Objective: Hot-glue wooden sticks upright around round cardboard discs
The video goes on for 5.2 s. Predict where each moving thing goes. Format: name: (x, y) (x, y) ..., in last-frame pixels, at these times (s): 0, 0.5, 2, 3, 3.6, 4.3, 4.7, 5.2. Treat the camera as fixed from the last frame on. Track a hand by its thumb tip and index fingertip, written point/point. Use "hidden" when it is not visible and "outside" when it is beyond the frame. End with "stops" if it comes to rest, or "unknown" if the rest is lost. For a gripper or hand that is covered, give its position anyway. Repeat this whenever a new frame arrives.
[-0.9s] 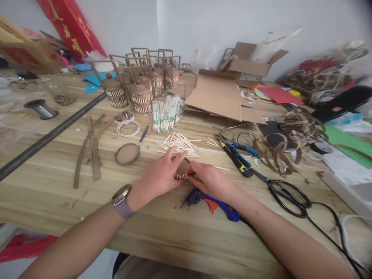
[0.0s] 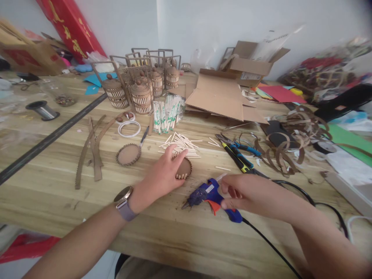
blue hot glue gun: (212, 195) (218, 180) (219, 187) (218, 188) (217, 201) (209, 202) stops
short wooden stick: (223, 168) (223, 168) (223, 168) (223, 168) (223, 168) (218, 168) (210, 167) (189, 175)
right hand: (219, 200)/(228, 197) (230, 193)/(232, 187) (210, 191)/(208, 190) (210, 191)/(210, 189) (221, 205)/(216, 213) (225, 169)/(219, 168) (210, 166)/(209, 169) (191, 175)/(189, 177)

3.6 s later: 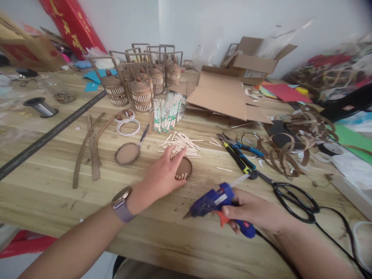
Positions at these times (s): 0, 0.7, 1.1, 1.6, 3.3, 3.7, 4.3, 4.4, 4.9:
blue hot glue gun: (218, 204) (209, 204) (209, 204) (209, 204) (209, 204) (209, 204) (210, 207) (217, 205) (221, 176)
short wooden stick: (224, 170) (219, 169) (211, 168) (189, 175) (185, 178) (186, 179) (187, 177) (187, 177) (180, 176)
left hand: (181, 178)/(186, 148) (181, 178)/(186, 149) (181, 178)/(186, 149) (183, 178)/(186, 148) (179, 185)/(187, 149) (180, 184)/(187, 148) (182, 180)/(190, 148) (180, 180)/(189, 147) (176, 180)/(182, 145)
right hand: (222, 209)/(217, 215) (227, 170)/(220, 168) (211, 167)/(210, 170) (191, 176)/(189, 177) unknown

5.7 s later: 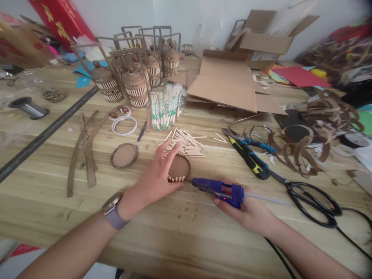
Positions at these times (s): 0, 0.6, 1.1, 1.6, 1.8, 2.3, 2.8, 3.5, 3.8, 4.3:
blue hot glue gun: (223, 191) (221, 191) (221, 192) (221, 192) (221, 192) (216, 214) (215, 205) stops
short wooden stick: hidden hidden hidden hidden hidden (198, 157) (198, 157) (195, 160) (193, 176) (189, 180)
left hand: (179, 180)/(180, 143) (179, 180)/(181, 143) (180, 180)/(182, 142) (179, 180)/(181, 142) (180, 180)/(181, 142) (182, 185)/(183, 144) stops
right hand: (214, 196)/(218, 200) (213, 196)/(214, 197) (213, 196)/(213, 196) (213, 196)/(213, 195) (212, 197)/(212, 193) (213, 216)/(217, 231) (206, 163)/(203, 164) (198, 166)/(198, 165) (196, 177)/(193, 179) (193, 180)/(191, 185)

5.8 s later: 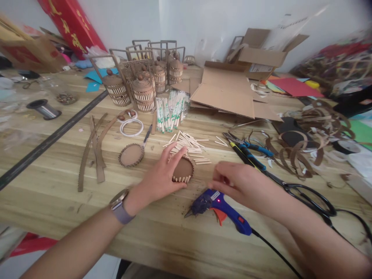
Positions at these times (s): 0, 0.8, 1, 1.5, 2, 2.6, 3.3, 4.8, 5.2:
blue hot glue gun: (217, 203) (239, 176) (230, 181) (227, 190) (224, 190) (224, 190) (224, 191) (221, 205) (221, 205)
right hand: (209, 185)/(218, 188) (230, 189)/(236, 194) (217, 188)/(219, 188) (217, 196)/(214, 196) stops

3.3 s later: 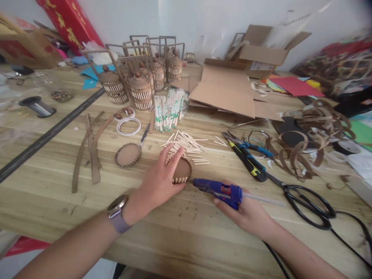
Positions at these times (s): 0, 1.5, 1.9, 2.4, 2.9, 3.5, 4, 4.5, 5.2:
blue hot glue gun: (222, 192) (219, 207) (219, 207) (219, 207) (219, 207) (219, 207) (219, 207) (218, 208) (240, 182)
short wooden stick: (200, 160) hidden (198, 161) (197, 156) (190, 180) (189, 180) (189, 179) (185, 182) (186, 180)
left hand: (181, 180)/(183, 147) (182, 182)/(185, 147) (182, 182)/(184, 148) (182, 182)/(184, 148) (184, 182)/(184, 147) (184, 181)/(184, 148) (183, 183)/(186, 148) (181, 189)/(184, 149) (181, 181)/(184, 148)

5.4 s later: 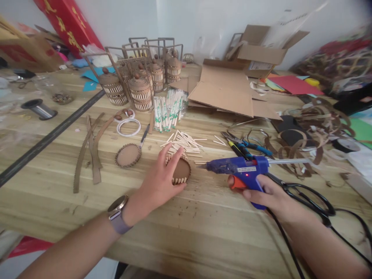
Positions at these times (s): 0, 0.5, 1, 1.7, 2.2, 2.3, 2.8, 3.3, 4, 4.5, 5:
blue hot glue gun: (244, 174) (245, 160) (247, 159) (226, 191) (223, 191) (223, 191) (221, 191) (221, 191) (222, 207) (217, 204) (217, 204)
right hand: (237, 190)/(231, 185) (239, 195)/(226, 164) (241, 190)/(228, 162) (216, 196)/(215, 200) (213, 196)/(206, 192) (213, 196)/(205, 191) (212, 196)/(205, 191) (212, 196)/(206, 192) (218, 199)/(223, 223) (212, 166)/(210, 171) (205, 165)/(204, 167)

